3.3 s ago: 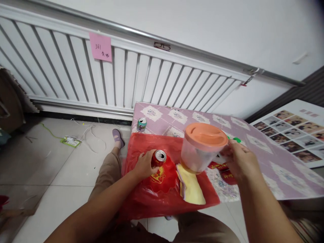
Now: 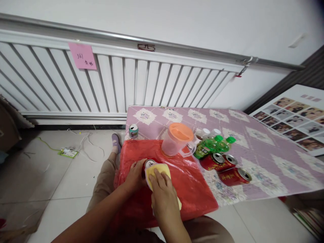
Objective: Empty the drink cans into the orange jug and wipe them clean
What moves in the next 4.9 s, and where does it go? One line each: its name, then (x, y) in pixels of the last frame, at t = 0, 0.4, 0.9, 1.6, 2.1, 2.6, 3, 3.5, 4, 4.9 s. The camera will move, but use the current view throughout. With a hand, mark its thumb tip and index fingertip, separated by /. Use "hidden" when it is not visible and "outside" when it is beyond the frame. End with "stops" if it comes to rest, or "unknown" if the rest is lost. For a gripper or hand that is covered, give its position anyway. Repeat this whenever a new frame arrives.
yellow cloth: (161, 179) (154, 183) (155, 185) (155, 185) (155, 185) (157, 186) (155, 189) (154, 188) (153, 189) (155, 192)
right hand: (161, 192)/(148, 174) (158, 202)/(144, 184) (160, 182)/(158, 167) (158, 181)/(159, 166) (158, 183)/(159, 167) (162, 182)/(162, 168) (159, 184)/(158, 170) (156, 186)/(155, 171) (155, 187)/(153, 172) (156, 191)/(152, 176)

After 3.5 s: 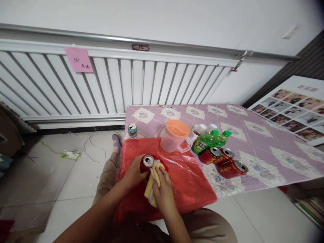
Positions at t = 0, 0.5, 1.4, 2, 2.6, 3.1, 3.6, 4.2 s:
red drink can: (146, 164) (146, 164) (145, 165) (145, 164) (146, 165) (145, 162) (156, 173) (196, 182)
yellow cloth: (153, 183) (152, 183) (154, 186) (154, 195) (182, 179) (183, 185) stops
left hand: (147, 172)/(146, 156) (146, 171)/(148, 156) (143, 173)/(145, 154) (144, 172)/(146, 156) (148, 172)/(142, 156) (148, 167)/(143, 154) (156, 179)/(153, 161) (170, 192)/(168, 174)
right hand: (156, 181)/(154, 167) (154, 182)/(152, 168) (156, 186)/(151, 172) (157, 193)/(149, 178) (174, 182)/(174, 172) (164, 184)/(165, 171) (156, 185)/(163, 167) (187, 184)/(199, 173)

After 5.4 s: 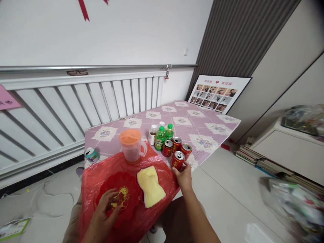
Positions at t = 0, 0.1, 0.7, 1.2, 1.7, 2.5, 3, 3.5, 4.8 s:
red drink can: (178, 161) (178, 160) (176, 155) stops
yellow cloth: (151, 186) (151, 186) (151, 186) (151, 186) (151, 186) (151, 186) (151, 186) (151, 186) (148, 180)
teal green drink can: (92, 155) (92, 155) (92, 155) (92, 155) (92, 155) (92, 155) (93, 151) (88, 151) (119, 187)
left hand: (119, 203)/(117, 194) (119, 202)/(117, 193) (119, 201)/(118, 192) (116, 200)/(116, 191) (111, 198)/(112, 189) (87, 163)/(83, 156) (94, 152)/(86, 143) (89, 150)/(80, 141) (118, 195)/(112, 173)
right hand: (174, 166)/(183, 162) (174, 165)/(182, 161) (176, 163)/(179, 158) (176, 165)/(180, 160) (151, 176)/(152, 170) (144, 179)/(145, 176) (143, 179)/(144, 176) (143, 179)/(144, 176) (145, 180)/(145, 173)

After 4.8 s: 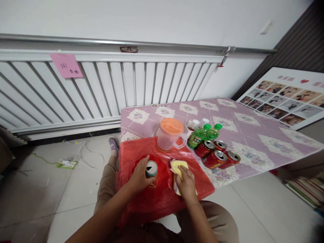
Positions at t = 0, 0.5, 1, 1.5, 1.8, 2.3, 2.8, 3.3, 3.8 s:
yellow cloth: (180, 174) (174, 169) (162, 163) (164, 165) (159, 164) (174, 167) (166, 172) (167, 178) (163, 181)
right hand: (177, 173)/(177, 167) (174, 167)/(172, 157) (154, 165)/(151, 164) (160, 168)/(153, 166) (147, 167)/(144, 164) (165, 168)/(160, 166) (159, 174)/(153, 171) (169, 179)/(159, 170) (166, 181)/(156, 171)

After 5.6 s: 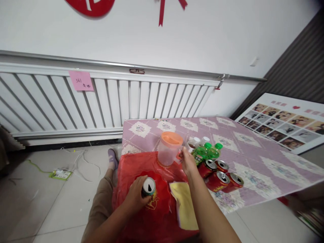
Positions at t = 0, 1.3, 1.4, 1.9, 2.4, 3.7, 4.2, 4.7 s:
clear jug with orange lid: (169, 148) (180, 165) (181, 167) (177, 172) (175, 172) (177, 172) (174, 171) (172, 171)
teal green drink can: (148, 188) (147, 188) (147, 187) (146, 180) (147, 177) (150, 177) stops
left hand: (147, 197)/(148, 177) (146, 196)/(147, 178) (146, 196)/(146, 177) (147, 188)/(145, 170) (149, 185)/(145, 169) (152, 186)/(147, 167) stops

